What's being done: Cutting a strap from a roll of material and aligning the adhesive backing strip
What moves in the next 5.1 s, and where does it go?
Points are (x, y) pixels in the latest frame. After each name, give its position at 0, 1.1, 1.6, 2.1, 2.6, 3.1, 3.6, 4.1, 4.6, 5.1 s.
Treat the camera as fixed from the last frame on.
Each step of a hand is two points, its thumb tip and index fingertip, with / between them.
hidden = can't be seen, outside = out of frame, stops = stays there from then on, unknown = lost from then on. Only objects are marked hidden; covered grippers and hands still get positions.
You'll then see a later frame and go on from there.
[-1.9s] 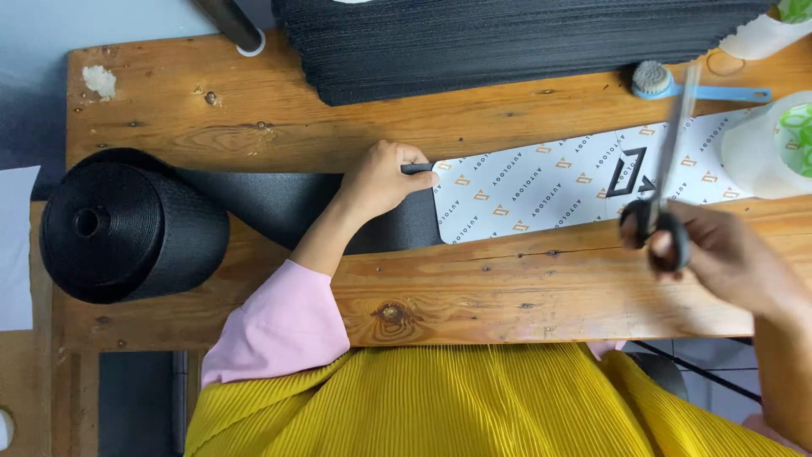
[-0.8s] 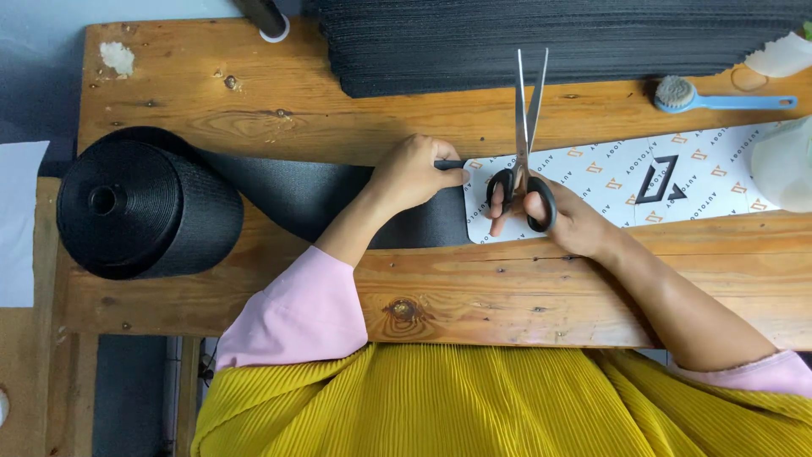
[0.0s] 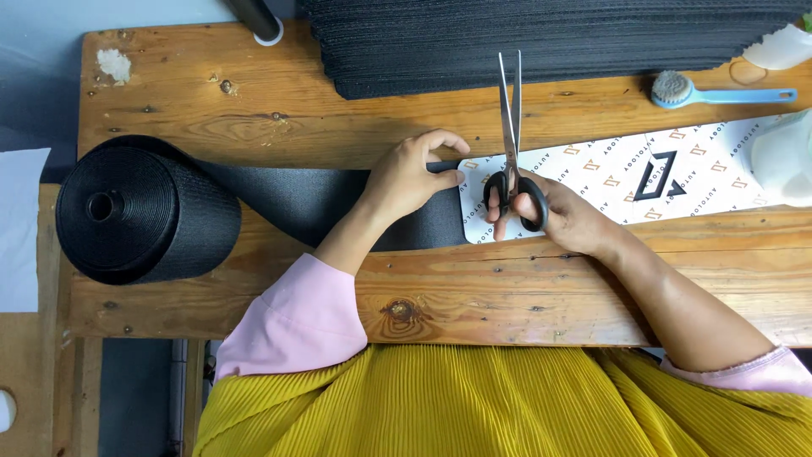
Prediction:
black-handled scissors: (513, 169) (511, 170) (509, 176) (520, 233) (526, 328) (497, 288) (490, 277) stops
left hand: (461, 177)/(468, 153) (464, 175)/(457, 175) (464, 174)/(460, 174) (461, 174)/(457, 175) (461, 172)/(457, 176) (465, 174)/(461, 174) stops
right hand: (514, 197)/(492, 212) (509, 198)/(491, 215) (510, 205)/(494, 216) (532, 262)/(509, 273) (532, 338)/(522, 363) (500, 290)/(491, 333) (492, 282)/(484, 322) (491, 284)/(486, 324) (488, 284)/(483, 320) (485, 278)/(483, 320)

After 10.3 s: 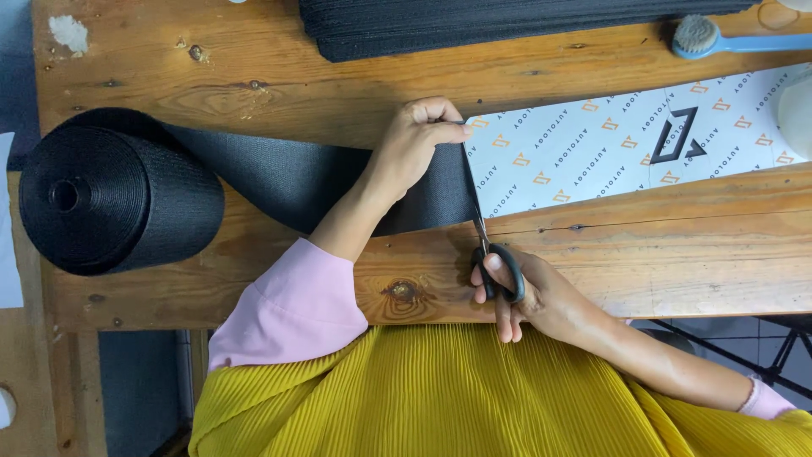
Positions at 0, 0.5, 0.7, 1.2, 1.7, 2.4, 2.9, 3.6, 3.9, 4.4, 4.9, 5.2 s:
left hand: (471, 132)/(467, 134) (471, 130)/(468, 132) (469, 134)/(465, 136) (466, 136)/(465, 136) (466, 132)/(474, 120) (463, 123)/(474, 115) (463, 122)/(476, 114) (463, 121)/(475, 113) (449, 127)/(473, 116) stops

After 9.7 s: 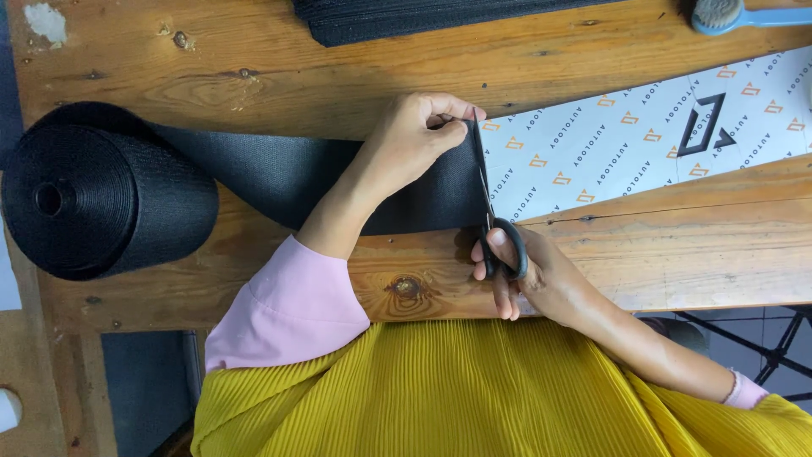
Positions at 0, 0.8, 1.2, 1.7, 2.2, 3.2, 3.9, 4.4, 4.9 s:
left hand: (465, 126)/(484, 111) (458, 128)/(470, 102) (459, 127)/(467, 115) (468, 120)/(467, 134) (467, 122)/(469, 133) (468, 123)/(470, 135) stops

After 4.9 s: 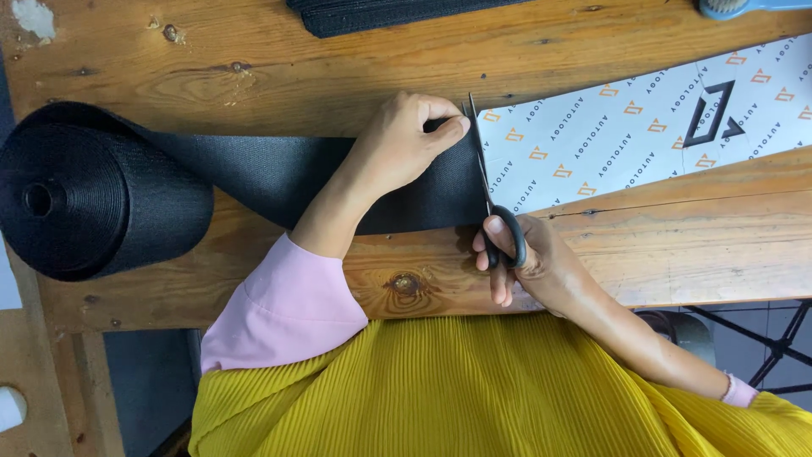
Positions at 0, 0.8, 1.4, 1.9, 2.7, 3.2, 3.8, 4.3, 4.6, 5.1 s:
black-handled scissors: (490, 203) (488, 202) (488, 190) (528, 257) (463, 255) (457, 256) (445, 241) (438, 253) (438, 259) (445, 259)
roll of black strap: (103, 194) (103, 194) (103, 194) (94, 205) (74, 230) (97, 221) (132, 109) (110, 83) stops
left hand: (464, 122)/(469, 133) (464, 123)/(469, 137) (469, 133)/(472, 146) (437, 98)/(432, 99) (403, 91)/(399, 65) (145, 199)/(11, 187) (56, 124)/outside (347, 44)/(346, 22) (423, 100)/(421, 87) (452, 144)/(452, 90)
right hand: (484, 214)/(479, 258) (483, 217)/(478, 251) (485, 218)/(483, 246) (549, 286)/(558, 266) (503, 265)/(487, 242) (504, 259)/(485, 246) (494, 255)/(478, 238) (502, 260)/(468, 253) (487, 258)/(474, 241) (511, 155)/(502, 104)

